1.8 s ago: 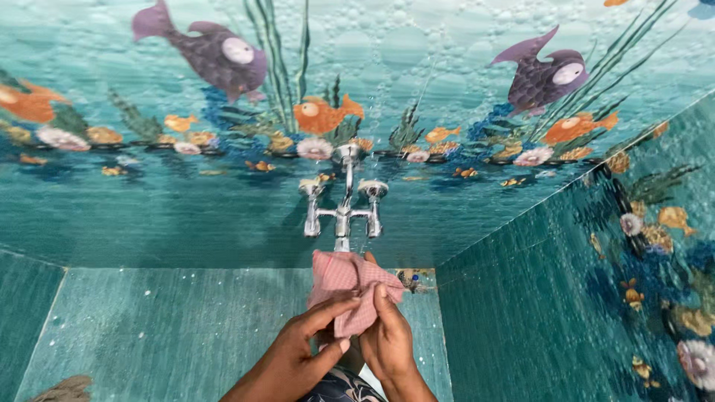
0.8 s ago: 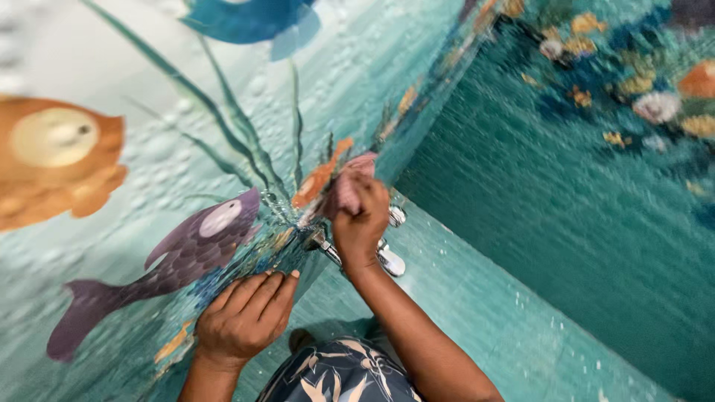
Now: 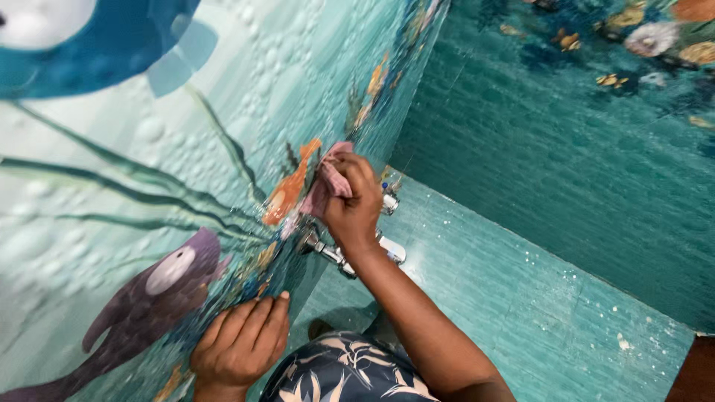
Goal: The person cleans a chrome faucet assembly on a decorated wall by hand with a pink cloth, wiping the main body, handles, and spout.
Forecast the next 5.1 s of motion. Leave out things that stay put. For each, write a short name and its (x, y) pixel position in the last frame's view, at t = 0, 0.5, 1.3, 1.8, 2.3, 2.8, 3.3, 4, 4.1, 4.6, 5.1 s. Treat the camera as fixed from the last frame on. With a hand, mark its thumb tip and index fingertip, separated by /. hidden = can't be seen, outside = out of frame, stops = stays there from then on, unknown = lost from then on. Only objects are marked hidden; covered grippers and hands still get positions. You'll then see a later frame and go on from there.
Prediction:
pink cloth: (330, 181) (322, 208) (328, 193) (341, 187) (348, 176) (348, 177) (358, 182) (359, 164) (358, 167) (339, 173) (357, 181)
left hand: (280, 309)/(281, 295) (280, 306)/(280, 294) (278, 301)/(278, 290) (285, 285)/(284, 278) (279, 241)/(273, 230) (270, 242)/(262, 237) (259, 248)/(255, 244) (271, 238)/(270, 238) stops
right hand: (335, 183)/(332, 169) (313, 214)/(308, 205) (343, 187)/(342, 164) (344, 175)/(337, 161) (361, 179)/(340, 162) (363, 172)/(338, 154) (347, 164)/(344, 151) (352, 162)/(347, 150) (360, 170)/(345, 153) (351, 184)/(334, 171) (349, 167)/(347, 158)

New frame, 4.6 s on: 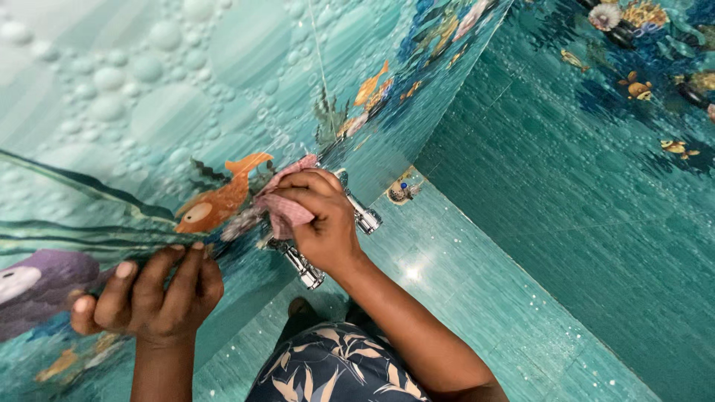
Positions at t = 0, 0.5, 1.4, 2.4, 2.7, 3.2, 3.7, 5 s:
pink cloth: (286, 201) (317, 206) (292, 198) (326, 202) (343, 204) (344, 215) (328, 209) (313, 226)
left hand: (201, 259)/(196, 260) (202, 260)/(198, 262) (199, 253)/(196, 250) (330, 225)/(300, 222) (342, 227)/(322, 220) (351, 225)/(334, 221) (349, 234)/(336, 228) (302, 233)/(290, 232)
right hand: (301, 214)/(278, 199) (310, 189)/(310, 179) (293, 189)/(282, 178) (327, 196)/(316, 192) (338, 201)/(330, 194) (336, 215)/(331, 208) (338, 211)/(318, 207) (373, 251)/(369, 247)

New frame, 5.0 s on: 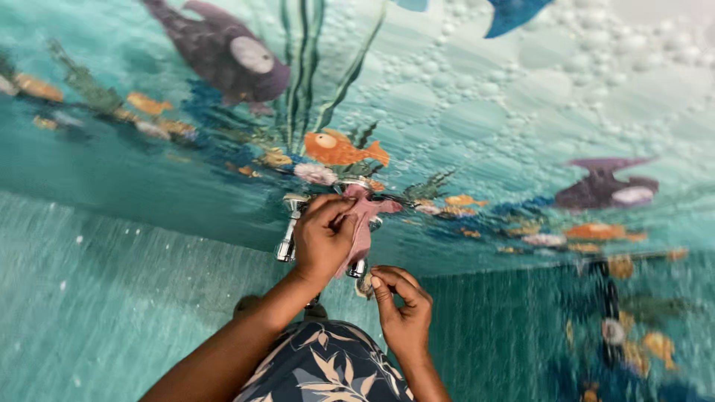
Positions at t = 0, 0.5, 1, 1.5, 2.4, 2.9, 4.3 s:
pink cloth: (362, 219) (358, 210) (349, 221) (351, 219) (359, 198) (344, 217) (338, 225)
left hand: (351, 214)/(346, 205) (356, 210)/(348, 202) (346, 218)/(343, 213) (338, 216)/(339, 222) (331, 221)/(339, 217) (325, 225)/(332, 220) (322, 220)/(323, 219)
right hand: (375, 279)/(375, 273) (357, 220)/(383, 198) (354, 229)/(358, 212) (341, 224)/(354, 208) (342, 216)/(357, 202) (335, 225)/(341, 214) (345, 229)/(345, 223)

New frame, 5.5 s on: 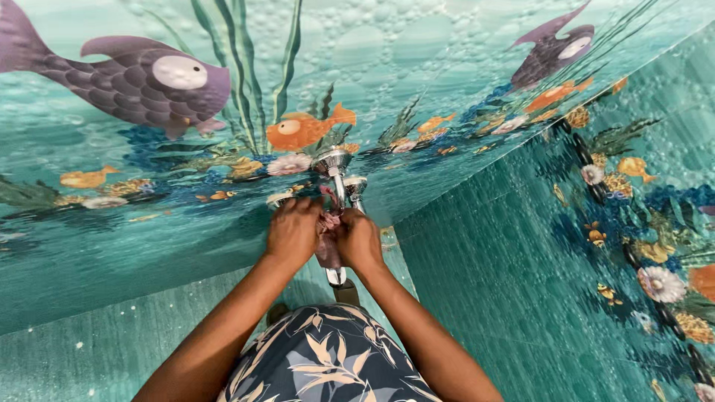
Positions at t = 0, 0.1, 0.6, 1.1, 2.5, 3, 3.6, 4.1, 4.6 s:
pink cloth: (327, 231) (327, 229) (341, 194) (345, 178) (329, 201) (340, 233) (344, 251) (326, 250) (296, 217)
left hand: (317, 230)/(317, 212) (315, 225)/(323, 206) (322, 202)/(317, 186) (333, 202)/(336, 195) (327, 226)/(327, 222) (327, 245)/(324, 241) (329, 266)/(333, 256) (313, 286)/(314, 259) (187, 225)/(195, 221)
right hand: (340, 227)/(340, 223) (337, 226)/(339, 220) (347, 207)/(349, 200) (349, 193)/(349, 182) (347, 222)/(341, 217) (356, 240)/(356, 230) (355, 251)/(354, 234) (334, 254)/(337, 226) (306, 215)/(321, 192)

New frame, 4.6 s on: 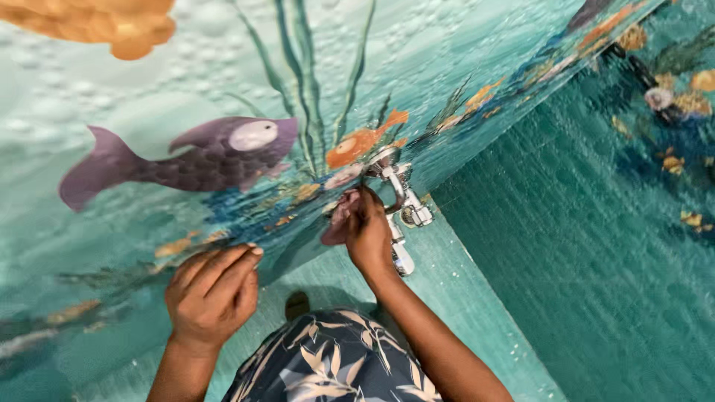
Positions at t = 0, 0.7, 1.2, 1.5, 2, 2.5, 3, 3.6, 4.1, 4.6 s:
pink cloth: (341, 218) (320, 211) (324, 210) (327, 205) (330, 202) (316, 220) (317, 219) (326, 206) (319, 205) (324, 220)
left hand: (248, 255)/(255, 250) (212, 262)/(218, 259) (216, 261)/(220, 257) (220, 262)/(224, 258) (219, 264)/(225, 260) (213, 270)/(220, 263) (216, 273)/(223, 263) (214, 265)/(222, 259) (223, 265)/(226, 262) (221, 265)/(225, 261)
right hand: (351, 213)/(361, 187) (331, 198)/(330, 191) (319, 218)/(323, 202) (319, 210)/(321, 203) (310, 223)/(305, 213) (317, 207)/(323, 197) (324, 208)/(322, 202) (311, 221)/(305, 212) (310, 215)/(307, 208) (331, 201)/(331, 196)

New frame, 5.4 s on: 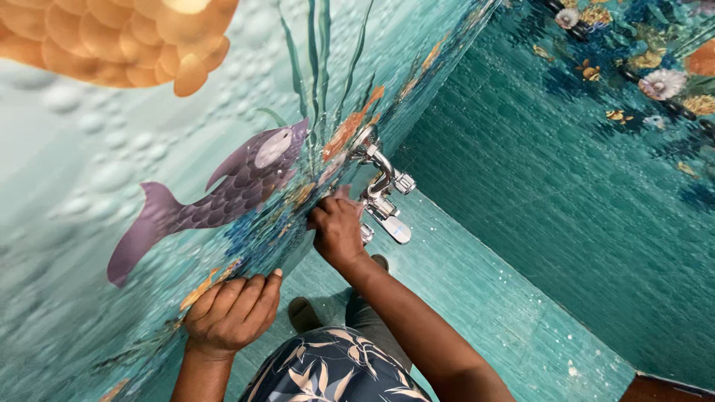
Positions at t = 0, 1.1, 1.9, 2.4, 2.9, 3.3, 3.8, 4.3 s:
pink cloth: (340, 200) (319, 205) (348, 220) (336, 211) (342, 214) (332, 216) (365, 228) (359, 221)
left hand: (271, 277)/(271, 274) (260, 285)/(262, 279) (345, 250)/(333, 223) (336, 226)/(339, 214) (330, 222)/(334, 219) (321, 221)/(322, 217) (354, 248)/(340, 240) (349, 225)/(332, 217)
right hand: (316, 223)/(311, 222) (316, 206)/(320, 197) (350, 210)/(345, 200) (352, 214)/(339, 203) (412, 227)/(401, 219) (429, 223)/(419, 217) (435, 217)/(424, 211) (429, 225)/(417, 219)

